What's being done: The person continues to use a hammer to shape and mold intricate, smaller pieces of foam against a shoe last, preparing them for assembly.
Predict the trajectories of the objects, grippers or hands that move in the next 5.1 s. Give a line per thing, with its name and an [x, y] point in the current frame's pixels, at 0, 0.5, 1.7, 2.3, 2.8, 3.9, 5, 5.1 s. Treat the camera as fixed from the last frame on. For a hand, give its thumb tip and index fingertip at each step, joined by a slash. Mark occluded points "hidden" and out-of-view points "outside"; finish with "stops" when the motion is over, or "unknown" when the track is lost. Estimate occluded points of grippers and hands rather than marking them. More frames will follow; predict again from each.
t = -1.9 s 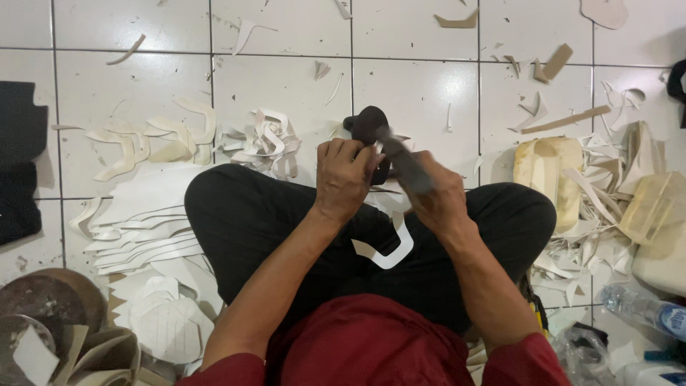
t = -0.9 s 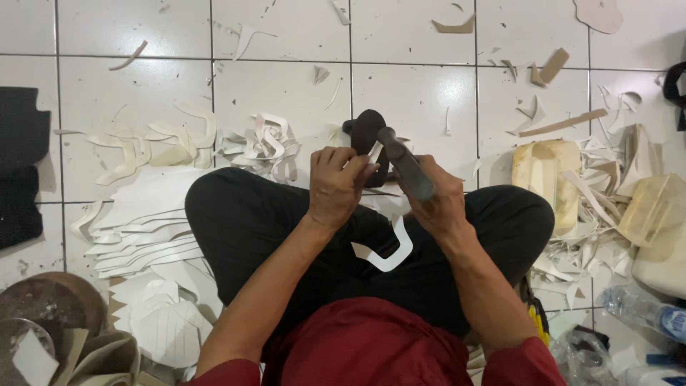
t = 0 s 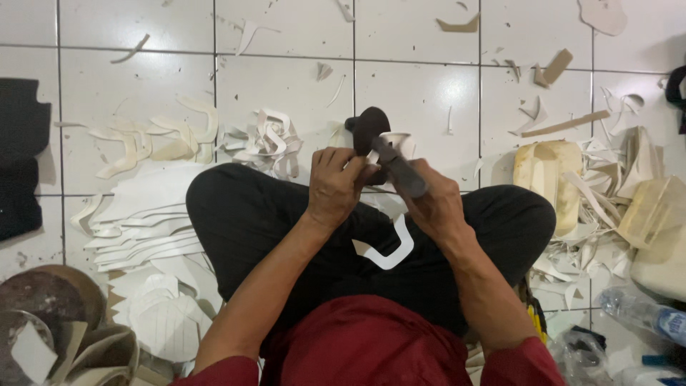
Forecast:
dark metal cobbler's hammer: [398, 166] [394, 164] [388, 172] [389, 175] [392, 169] [493, 153] [461, 167] [460, 165]
white U-shaped foam strip: [390, 137] [392, 137] [384, 138] [383, 141] [382, 139] [409, 177] [404, 190] [404, 191]
left hand: [377, 170]/[366, 169] [379, 164]/[366, 160] [368, 176]/[357, 174] [368, 175]/[359, 178] [369, 174]/[355, 168] [387, 183]/[395, 157] [415, 206]/[405, 188] [414, 209]/[402, 188]
right hand: [398, 187]/[407, 183] [403, 190]/[412, 185] [397, 197]/[404, 190] [400, 196]/[400, 188] [384, 193]/[400, 184] [449, 188]/[469, 173] [430, 201]/[438, 189] [431, 199]/[437, 189]

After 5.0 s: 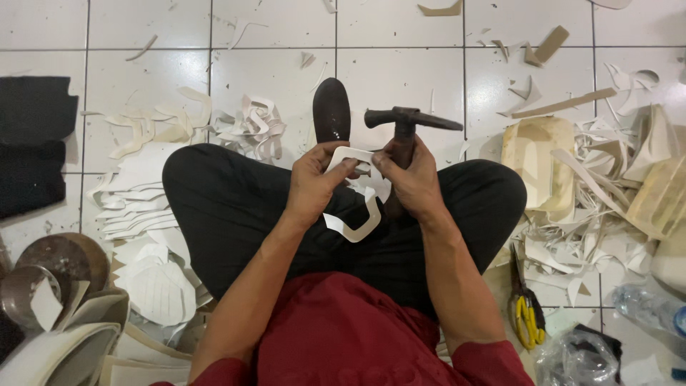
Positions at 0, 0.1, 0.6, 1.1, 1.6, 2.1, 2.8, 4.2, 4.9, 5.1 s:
white U-shaped foam strip: [353, 153] [354, 155] [319, 173] [273, 154] [266, 135] [234, 118] hidden hidden hidden hidden
white U-shaped foam strip: [366, 228] [366, 228] [366, 228] [366, 228] [366, 228] [366, 228] [366, 228] [302, 109] [304, 120] [308, 125]
left hand: [357, 166]/[353, 151] [356, 168]/[350, 151] [323, 170]/[326, 169] [262, 162]/[261, 156] [254, 138]/[254, 135] [219, 116]/[201, 108] [333, 202]/[332, 196] [287, 93]/[289, 93] [293, 112]/[289, 108] [296, 116]/[292, 110]
right hand: [375, 162]/[387, 153] [377, 161]/[388, 154] [386, 144]/[394, 144] [401, 132]/[406, 140] [397, 132]/[400, 139] [399, 131]/[401, 139] [399, 132]/[402, 140] [399, 131]/[403, 138] [392, 128]/[396, 136] [387, 128]/[393, 136]

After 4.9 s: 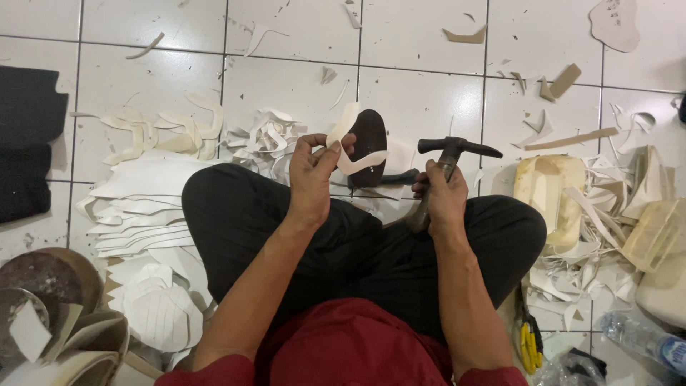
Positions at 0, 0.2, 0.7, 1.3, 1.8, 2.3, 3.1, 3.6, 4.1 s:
dark metal cobbler's hammer: [448, 159] [443, 159] [434, 154] [398, 167] [401, 166] [401, 164] [392, 156] [394, 151] [398, 156]
white U-shaped foam strip: [339, 151] [342, 157] [348, 169] [360, 159] [371, 153] [371, 153] [374, 156] stops
left hand: [339, 151]/[331, 144] [342, 156]/[335, 146] [348, 173]/[341, 160] [363, 168]/[360, 154] [367, 162]/[367, 161] [368, 161]/[370, 159] [368, 163]/[368, 164] [373, 155]/[371, 154] [376, 157]/[368, 157]
right hand: [431, 168]/[433, 174] [426, 168]/[429, 175] [416, 170]/[418, 179] [393, 190]/[403, 187] [398, 188]/[402, 183] [396, 185]/[401, 173] [395, 185]/[400, 163] [394, 177]/[401, 161] [395, 177]/[399, 158]

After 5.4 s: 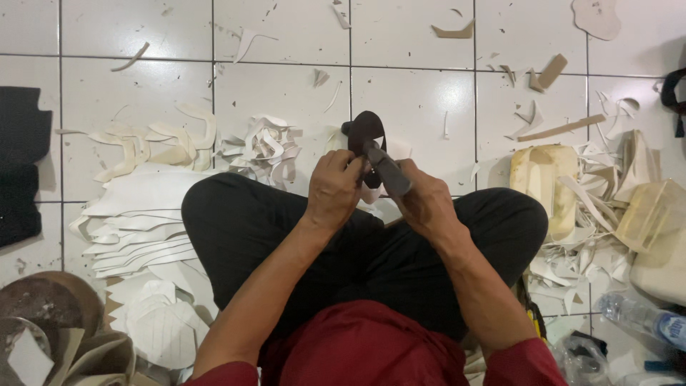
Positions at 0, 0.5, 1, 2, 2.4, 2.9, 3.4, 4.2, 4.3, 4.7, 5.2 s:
dark metal cobbler's hammer: [386, 168] [393, 157] [390, 159] [397, 164] [396, 167] [399, 166] [400, 168] [395, 167] [386, 170] [388, 169] [392, 171]

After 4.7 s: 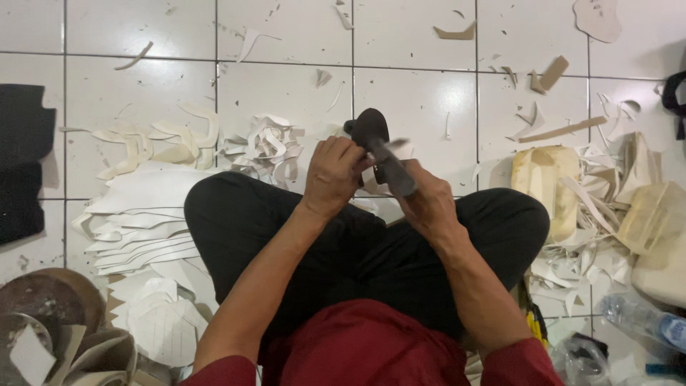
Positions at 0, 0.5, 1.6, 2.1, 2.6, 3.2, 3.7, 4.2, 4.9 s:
white U-shaped foam strip: [369, 169] [369, 169] [370, 162] [369, 164] [371, 162] [370, 168] [367, 170] [368, 170] [374, 156]

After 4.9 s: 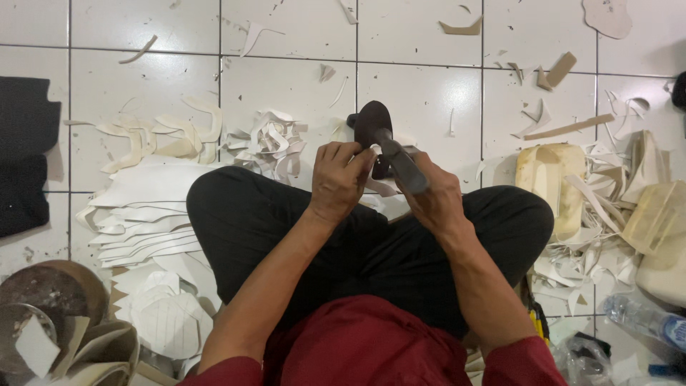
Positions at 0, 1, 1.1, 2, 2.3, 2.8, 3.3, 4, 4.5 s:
right hand: [403, 180]/[411, 176] [396, 185]/[407, 177] [398, 187]/[406, 179] [404, 182]/[413, 176] [404, 188]/[412, 178] [405, 185]/[412, 178] [402, 184]/[412, 178] [395, 191]/[406, 182] [400, 180]/[413, 174]

